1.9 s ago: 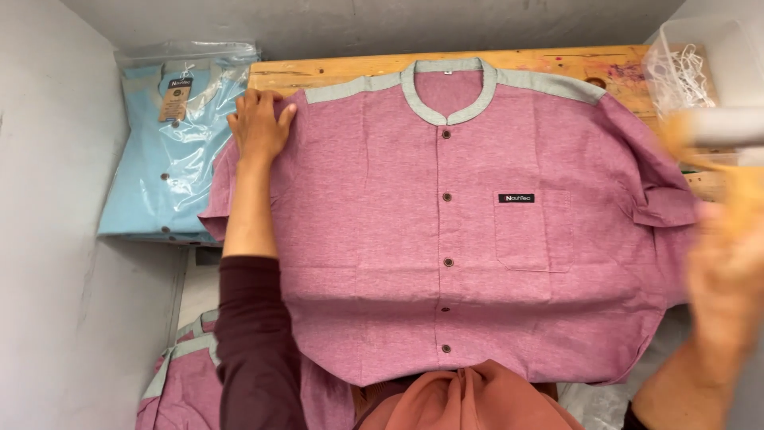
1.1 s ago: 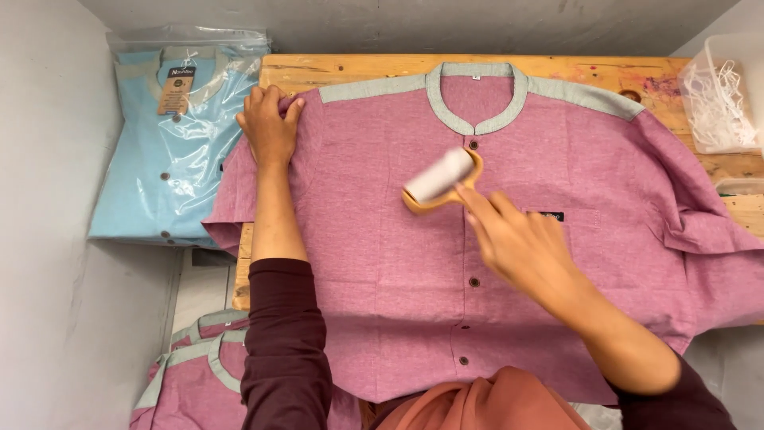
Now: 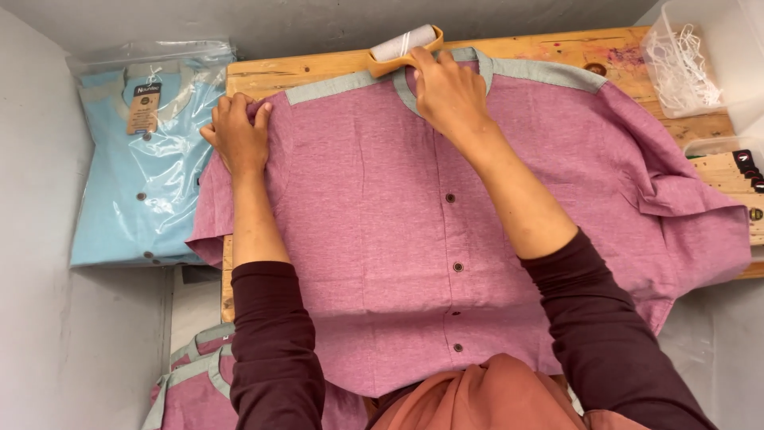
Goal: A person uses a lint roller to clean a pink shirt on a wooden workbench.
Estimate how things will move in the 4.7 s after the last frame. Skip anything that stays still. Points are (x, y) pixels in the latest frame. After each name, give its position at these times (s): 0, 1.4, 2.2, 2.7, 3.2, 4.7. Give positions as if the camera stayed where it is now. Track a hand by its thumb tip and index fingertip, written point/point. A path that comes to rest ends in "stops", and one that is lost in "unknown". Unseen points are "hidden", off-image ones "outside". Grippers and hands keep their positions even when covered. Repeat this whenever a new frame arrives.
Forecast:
lint roller with yellow handle: (403, 48) (560, 81) (593, 154) (607, 176) (487, 223) (284, 253)
left hand: (267, 105)/(256, 113) (263, 104)/(252, 110) (262, 106)/(250, 107) (240, 293)/(237, 286) (263, 310)/(255, 321) (264, 311)/(255, 311)
right hand: (423, 73)/(415, 59) (574, 110)/(566, 87) (616, 192)/(604, 164) (626, 238)/(622, 196) (539, 239)/(523, 224) (317, 254)/(305, 250)

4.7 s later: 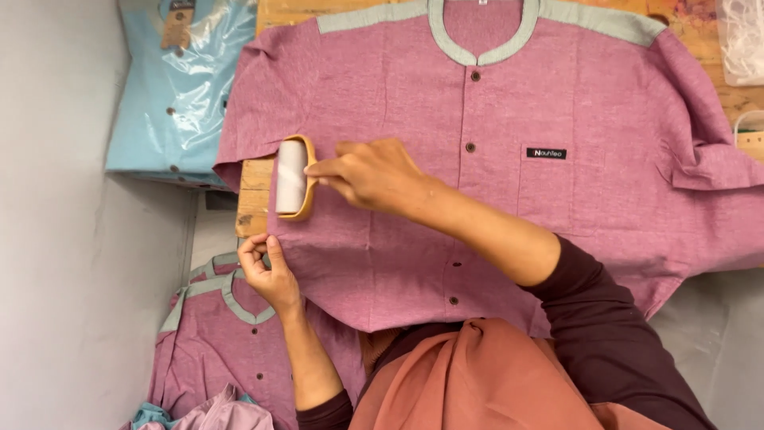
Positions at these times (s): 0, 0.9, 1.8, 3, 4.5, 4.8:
lint roller with yellow handle: (292, 177) (408, 116) (434, 64) (592, 52) (526, 199) (686, 244)
left hand: (270, 237)/(263, 236) (301, 55)/(294, 38) (302, 29)/(286, 29) (299, 31)/(286, 30) (273, 232)/(246, 239) (270, 234)/(244, 239)
right hand: (324, 182)/(313, 177) (446, 114)/(426, 111) (476, 63)/(450, 61) (616, 83)/(604, 66) (584, 225)/(563, 204) outside/(746, 248)

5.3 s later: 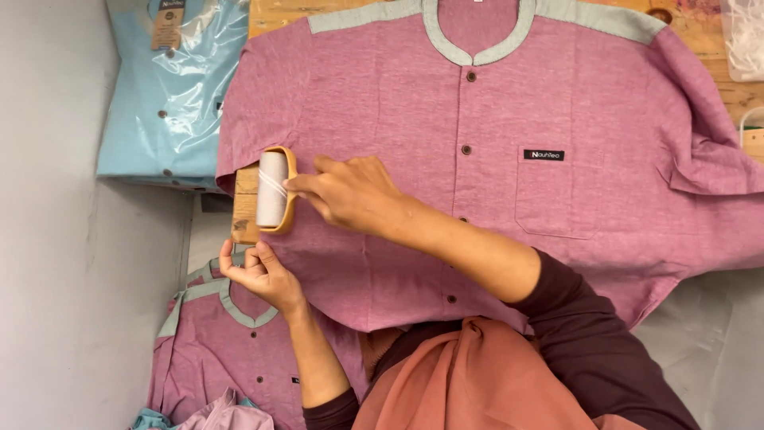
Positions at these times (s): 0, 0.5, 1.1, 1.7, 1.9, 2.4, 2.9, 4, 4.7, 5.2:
lint roller with yellow handle: (273, 189) (390, 132) (404, 87) (486, 131) (603, 151) (584, 46) (637, 193) (513, 154) (394, 193) (420, 192)
pink buttoned shirt with grey collar: (464, 177) (445, 189) (458, 187) (458, 190) (460, 181) (458, 181) (451, 182) (469, 182) stops
left hand: (259, 246)/(228, 243) (270, 137)/(265, 121) (289, 41)/(300, 20) (282, 41)/(297, 16) (282, 39)/(298, 16) (283, 42)/(299, 21) (277, 40)/(294, 23) (284, 207)/(265, 202) (250, 227)/(248, 216) (258, 221)/(254, 219)
right hand: (304, 194)/(297, 191) (433, 156)/(412, 143) (429, 107)/(421, 87) (526, 162)/(507, 132) (638, 194)/(628, 160) (603, 85)/(595, 61) (670, 245)/(661, 211) (560, 188)/(542, 166) (428, 202)/(415, 199) (463, 212)/(444, 203)

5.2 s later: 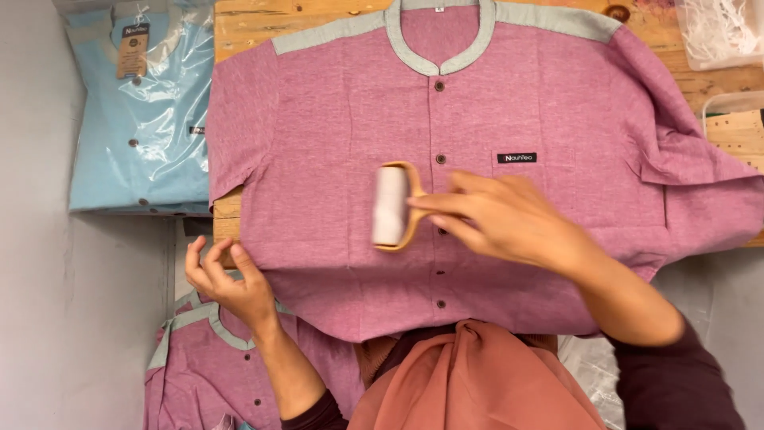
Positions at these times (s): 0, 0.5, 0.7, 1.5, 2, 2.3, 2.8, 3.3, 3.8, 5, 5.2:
lint roller with yellow handle: (392, 205) (286, 43) (332, 83) (520, 30) (702, 227) outside outside stops
pink buttoned shirt with grey collar: (441, 183) (441, 183) (441, 183) (441, 183) (441, 183) (441, 183) (428, 186) (441, 201) (433, 134) (433, 117) (434, 125)
left hand: (235, 245)/(231, 242) (253, 219)/(253, 199) (253, 219)/(251, 199) (257, 221)/(256, 201) (258, 226)/(255, 206) (256, 246)/(236, 240) (250, 267)/(254, 278) (210, 268)/(220, 285) outside/(201, 19) (240, 55)/(219, 24) (250, 85)/(229, 58)
right hand: (436, 223)/(417, 215) (312, 75)/(300, 43) (364, 107)/(348, 81) (540, 76)/(540, 39) (759, 304)/outside outside (638, 256)/(649, 248) (709, 273)/(709, 265) outside (662, 63)/(652, 29) outside

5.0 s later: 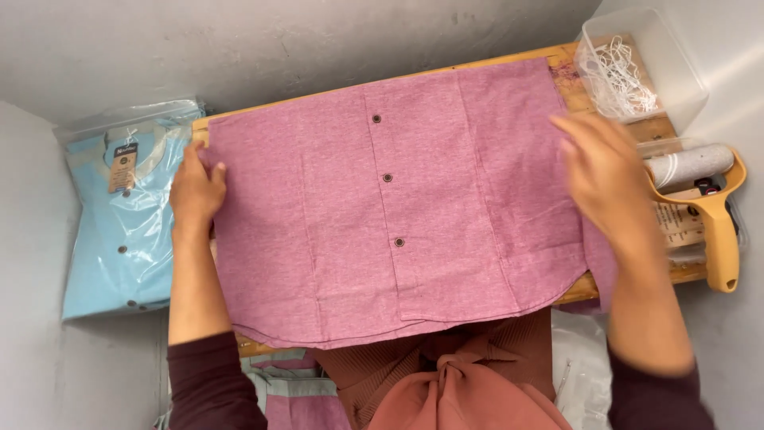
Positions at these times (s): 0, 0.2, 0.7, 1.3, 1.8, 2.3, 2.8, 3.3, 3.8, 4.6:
lint roller with yellow handle: (690, 167) (690, 167) (609, 177) (418, 114) (496, 156) (532, 204) (515, 65) (612, 264) (512, 247) (514, 248)
left hand: (219, 166)/(200, 143) (229, 191)/(210, 170) (225, 187)/(207, 169) (226, 187)/(207, 170) (225, 185)/(207, 168) (226, 184)/(207, 166) (227, 185)/(209, 169) stops
right hand: (568, 143)/(554, 117) (710, 242)/outside (638, 250)/(665, 220) (437, 153)/(426, 128) (515, 193)/(504, 169) (559, 258)/(550, 224) (519, 103)/(523, 73) (669, 319)/(648, 273) (580, 276)/(551, 253) (578, 302)/(550, 259)

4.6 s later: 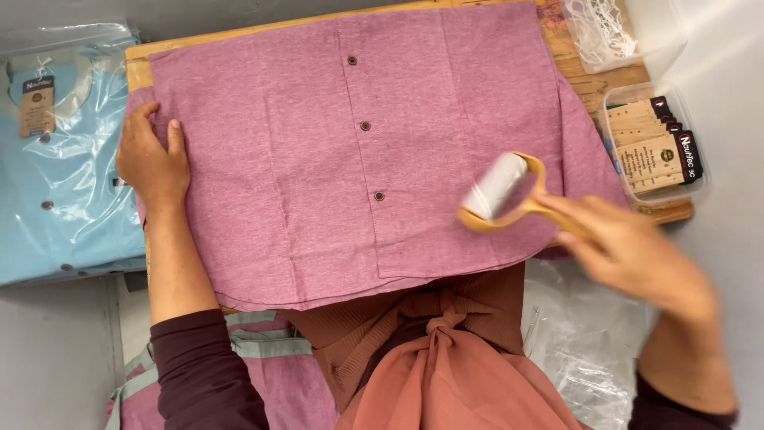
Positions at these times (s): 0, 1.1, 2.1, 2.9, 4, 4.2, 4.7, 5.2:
lint roller with yellow handle: (498, 189) (477, 48) (265, 76) (323, 140) (171, 202) (204, 209) (260, 270) (346, 250)
left hand: (170, 123)/(155, 106) (171, 123)/(155, 106) (126, 128)/(119, 108) (130, 120)/(127, 106) (176, 276)/(156, 260) (175, 277)/(163, 266) (135, 301)/(130, 271) (156, 282)/(126, 274)
right hand: (561, 239)/(535, 198) (500, 90)/(490, 57) (304, 72)/(288, 68) (367, 130)/(353, 130) (221, 213)/(199, 208) (258, 224)/(232, 217) (312, 277)/(296, 272) (402, 259)/(371, 246)

